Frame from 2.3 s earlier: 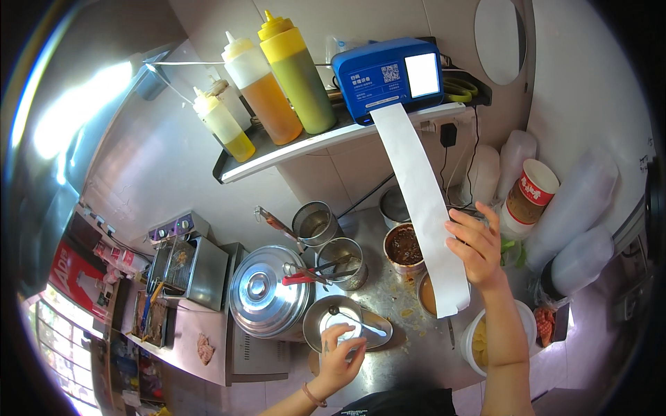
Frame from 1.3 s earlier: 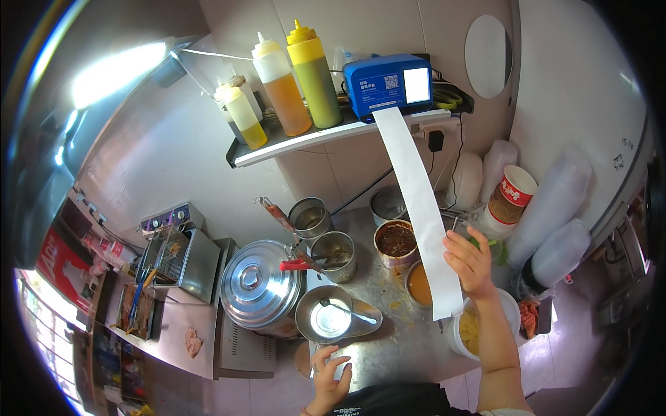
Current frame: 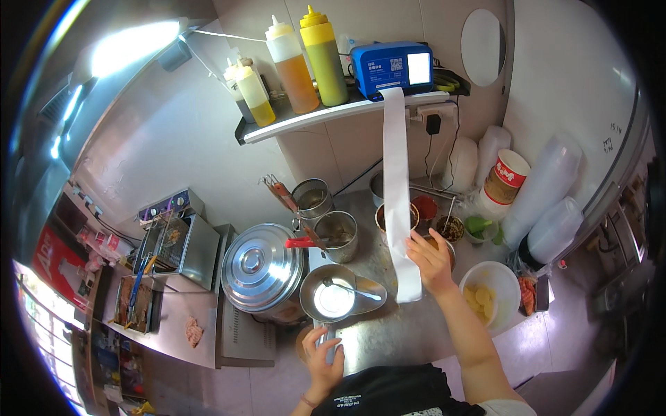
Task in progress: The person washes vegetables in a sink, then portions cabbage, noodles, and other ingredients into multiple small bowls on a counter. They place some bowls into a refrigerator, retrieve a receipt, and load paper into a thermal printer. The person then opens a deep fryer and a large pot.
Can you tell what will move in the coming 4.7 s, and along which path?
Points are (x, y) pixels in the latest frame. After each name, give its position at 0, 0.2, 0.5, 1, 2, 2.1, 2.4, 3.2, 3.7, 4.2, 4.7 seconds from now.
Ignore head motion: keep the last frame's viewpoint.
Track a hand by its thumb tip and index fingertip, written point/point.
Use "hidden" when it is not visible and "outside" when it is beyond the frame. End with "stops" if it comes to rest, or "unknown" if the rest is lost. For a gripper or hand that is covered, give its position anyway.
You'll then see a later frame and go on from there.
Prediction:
white printed receipt: (396, 198) (386, 190) (372, 222) (380, 259) (383, 249) (383, 250) (360, 305) (327, 295) (321, 157) (323, 153) (317, 151)
blank white paper strip: hidden hidden hidden hidden hidden hidden hidden (375, 315) (417, 302) (438, 324) (428, 328)
left hand: (340, 348)/(337, 342) (329, 340)/(326, 334) (319, 322)/(304, 306) (351, 321)/(388, 278) (366, 295)/(373, 285) (366, 292)/(371, 285) (355, 313)/(350, 312) (340, 291)/(335, 287) (313, 136)/(315, 140) (316, 132)/(317, 136) (310, 135)/(294, 135)
right hand: (417, 254)/(414, 252) (399, 256)/(396, 255) (384, 279)/(379, 278) (415, 184)/(407, 187) (422, 175)/(413, 179) (423, 177)/(415, 182) (362, 279)/(368, 252) (354, 268)/(355, 273) (446, 237)/(444, 249) (464, 269)/(460, 280) (458, 272)/(452, 282)

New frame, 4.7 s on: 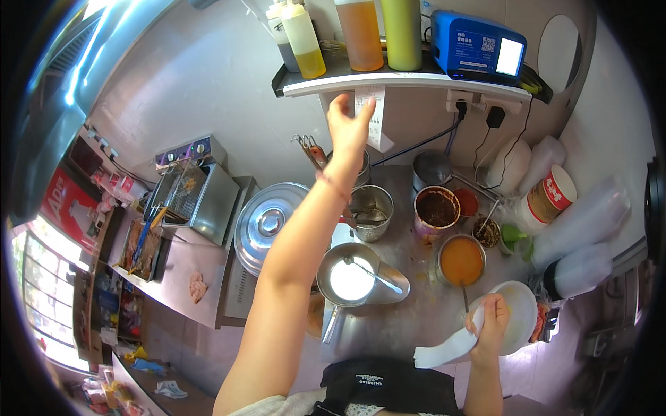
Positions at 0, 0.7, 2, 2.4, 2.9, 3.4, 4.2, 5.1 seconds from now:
blank white paper strip: (451, 348) (310, 367) (319, 330) (330, 316) stops
silver fryer control knob: (175, 156) (175, 156) (175, 156) (175, 156) (175, 156) (180, 154) (103, 187) hidden
left hand: (369, 100)/(348, 95) (271, 350)/(272, 346) (296, 305)/(297, 304) (309, 308)/(311, 306) (128, 262)/(127, 261) (180, 159)/(177, 156) (83, 191)/(72, 190) unknown
right hand: (495, 296)/(486, 304) (306, 364)/(298, 354) (326, 307)/(322, 307) (295, 329)/(293, 329) (124, 275)/(120, 271) (107, 229)/(114, 228) (93, 295)/(88, 282) (240, 415)/(241, 410)

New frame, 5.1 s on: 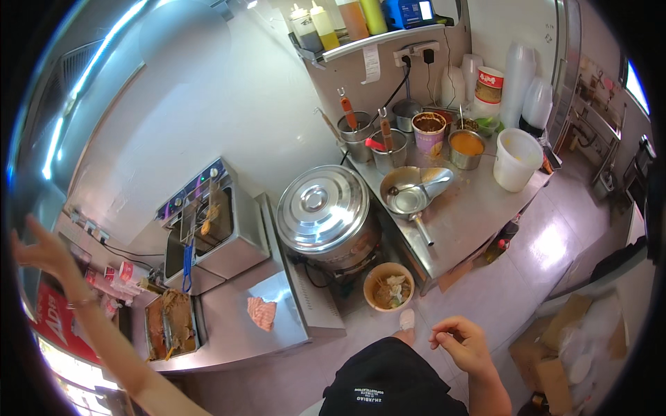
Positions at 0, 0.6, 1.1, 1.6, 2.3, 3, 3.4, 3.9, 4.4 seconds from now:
large round steel pot lid: (322, 206) (323, 204) (319, 221) (306, 195) (295, 168) stops
steel noodle strainer with red handle: (388, 150) (388, 150) (388, 150) (388, 150) (388, 150) (382, 149) (326, 196) (335, 212) (356, 204)
right hand: (439, 334)/(436, 327) (493, 254)/(491, 250) (430, 226)/(426, 221) (332, 187)/(319, 182) (312, 159)/(300, 147) (387, 141)/(383, 138) (351, 189)/(345, 189) (363, 224)/(355, 217) (523, 231)/(521, 229)

